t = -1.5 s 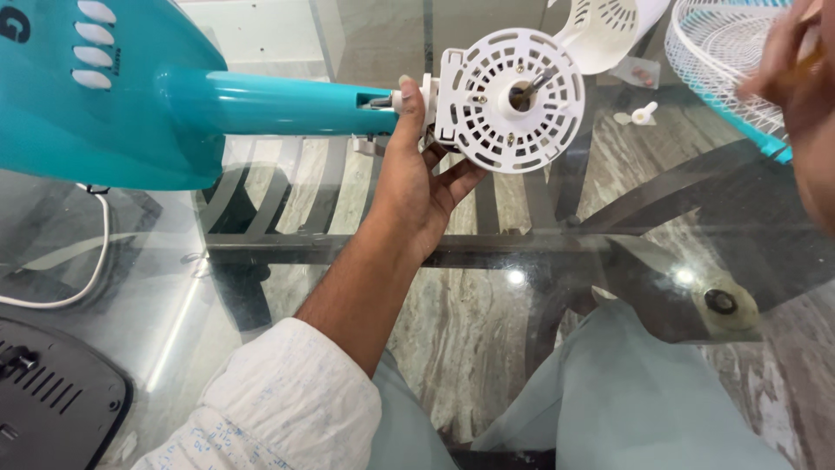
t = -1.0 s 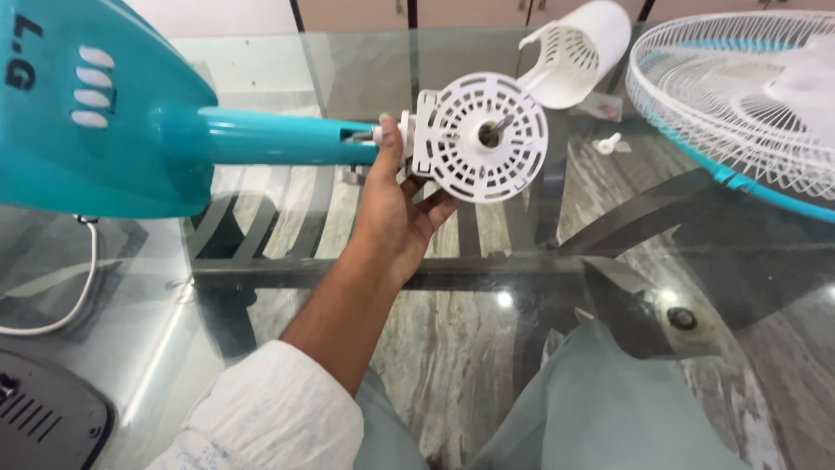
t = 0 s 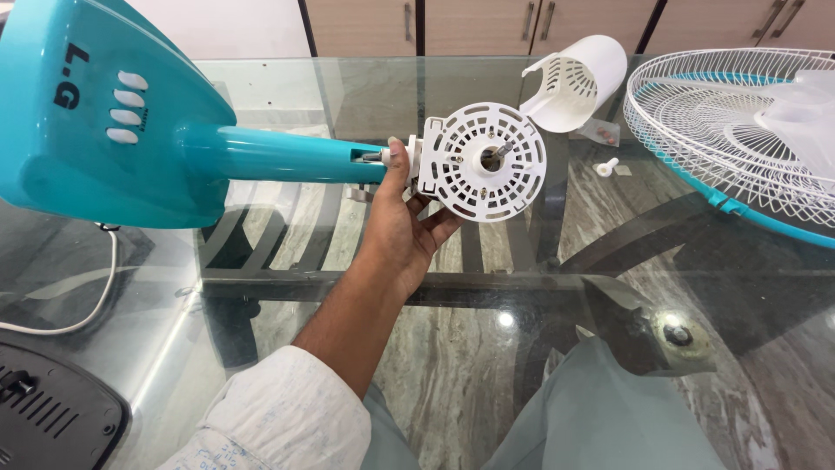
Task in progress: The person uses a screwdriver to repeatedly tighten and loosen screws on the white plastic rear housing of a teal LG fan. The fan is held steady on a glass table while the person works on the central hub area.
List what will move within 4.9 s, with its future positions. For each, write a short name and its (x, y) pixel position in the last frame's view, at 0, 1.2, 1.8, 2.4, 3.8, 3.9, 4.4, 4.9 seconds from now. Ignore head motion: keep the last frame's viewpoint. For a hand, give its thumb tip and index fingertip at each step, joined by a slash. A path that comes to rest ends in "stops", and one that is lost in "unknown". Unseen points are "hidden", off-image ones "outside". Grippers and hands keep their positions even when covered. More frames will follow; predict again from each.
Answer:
yellow-handled screwdriver: hidden (671, 223) (559, 150) (543, 152) (561, 179) (561, 179) (562, 172) (569, 169)
right hand: outside/(714, 450) (644, 247)/(639, 233) (528, 167)/(537, 145) (525, 173)/(529, 133) (521, 175)/(530, 167) (523, 174)/(532, 167) (522, 170)/(528, 152) (524, 172)/(530, 155)

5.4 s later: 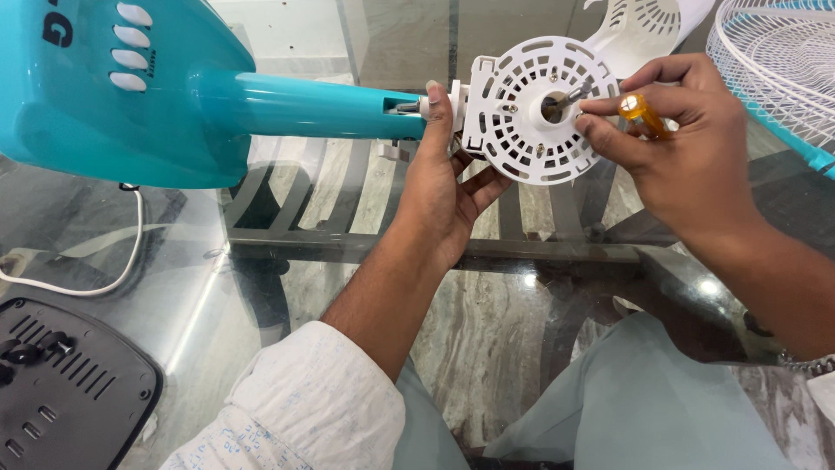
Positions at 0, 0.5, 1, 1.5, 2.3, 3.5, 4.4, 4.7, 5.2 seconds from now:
teal table fan with white motor housing: (274, 104) (274, 109) (279, 110) (264, 121) (257, 121) (260, 124) (259, 121) (254, 119) (265, 124)
yellow-handled screwdriver: (647, 117) (635, 108) (650, 92) (661, 88) (687, 93) (722, 84) (691, 104) (686, 112) (696, 96)
left hand: (433, 93)/(482, 115) (425, 91)/(480, 107) (517, 120)/(466, 66) (595, 127)/(593, 83) (578, 121)/(576, 90) (577, 133)/(584, 89) (572, 129)/(578, 102) (571, 128)/(573, 109) (586, 132)/(578, 108)
right hand: (583, 129)/(588, 110) (584, 120)/(581, 112) (600, 117)/(593, 105) (594, 128)/(597, 119) (629, 122)/(599, 110) (656, 112)/(635, 94) (625, 117)/(601, 113) (601, 148)/(596, 117) (615, 131)/(610, 122)

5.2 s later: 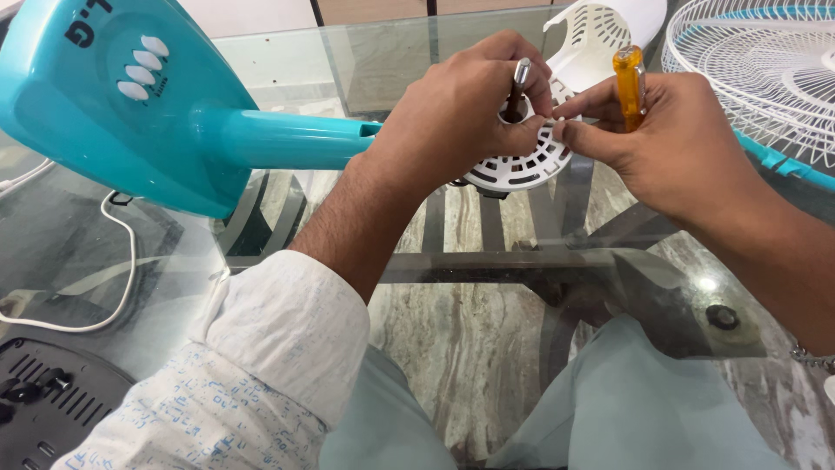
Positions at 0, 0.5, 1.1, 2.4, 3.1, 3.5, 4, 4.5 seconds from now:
yellow-handled screwdriver: (630, 95) (631, 95) (626, 95) (645, 53) (591, 35) (589, 34) (571, 38) (558, 36)
right hand: (567, 129)/(563, 123) (569, 126)/(563, 116) (568, 124)/(560, 119) (626, 19)/(618, 51) (618, 10)/(609, 22) outside/(614, 13) outside/(608, 26) (580, 12)/(569, 18)

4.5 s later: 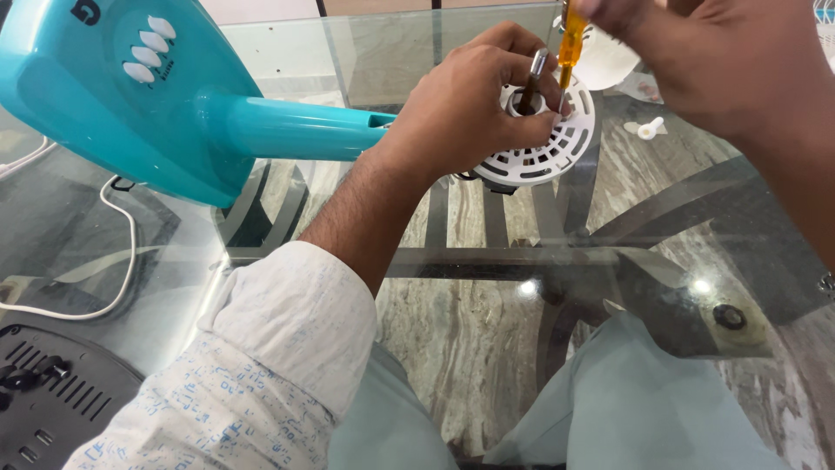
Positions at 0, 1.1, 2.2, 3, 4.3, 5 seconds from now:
yellow-handled screwdriver: (573, 33) (588, 35) (597, 28) (597, 30) (605, 34) (618, 56)
right hand: (596, 9)/(584, 15) outside/(610, 4) (619, 22)/(632, 48) outside/(613, 5) (623, 25)/(621, 9) (619, 92)/(669, 46)

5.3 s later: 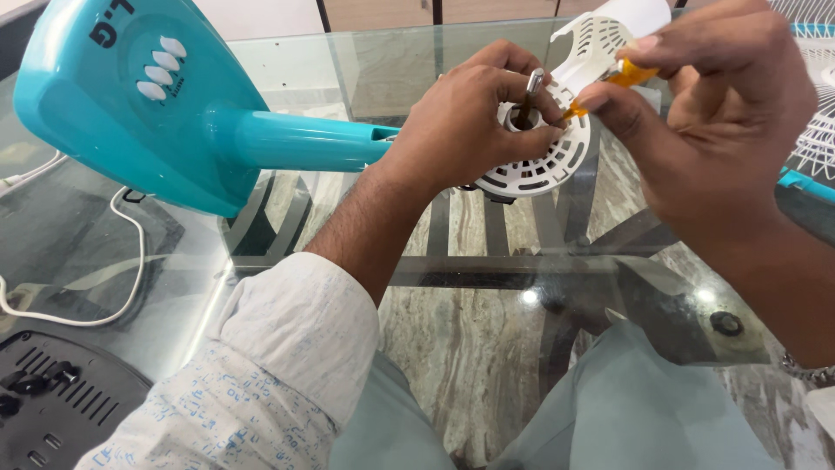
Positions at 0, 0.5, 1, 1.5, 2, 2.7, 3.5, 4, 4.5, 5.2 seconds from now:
yellow-handled screwdriver: (617, 78) (598, 76) (707, 45) (654, 94) (645, 116) (683, 85) (680, 52) (672, 61) (680, 58) (657, 76)
left hand: (557, 139)/(549, 118) (557, 141)/(551, 123) (560, 151)/(547, 133) (551, 133)/(549, 112) (548, 141)/(547, 123) (555, 148)/(549, 129) (540, 149)/(543, 130) (547, 145)/(548, 128) stops
right hand: (598, 111)/(650, 57) (582, 99)/(626, 30) outside/(732, 20) (615, 107)/(604, 101) (617, 120)/(599, 131) (761, 10)/(704, 55) (757, 2)/(704, 48) (732, 19)/(692, 52) (745, 24)/(702, 49) (620, 74)/(605, 85)

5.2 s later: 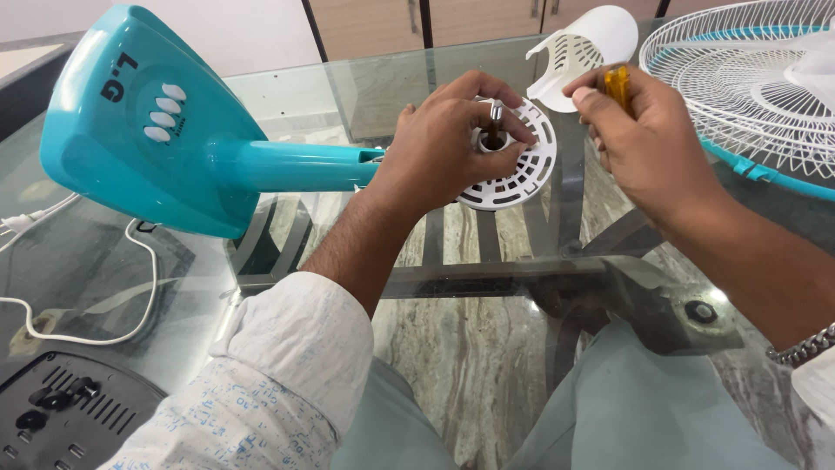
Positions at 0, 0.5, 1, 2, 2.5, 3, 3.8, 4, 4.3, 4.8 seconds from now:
yellow-handled screwdriver: (617, 89) (605, 104) (660, 54) (623, 104) (664, 56) (609, 73) (630, 65) (620, 71) (609, 80) (585, 83)
right hand: (582, 89)/(572, 99) (581, 109)/(574, 119) (625, 42)/(626, 70) (584, 115)/(572, 122) (762, 6)/(701, 71) (697, 12)/(628, 71) (720, 6)/(655, 53) (705, 16)/(643, 63) (687, 28)/(629, 76) (652, 20)/(603, 79)

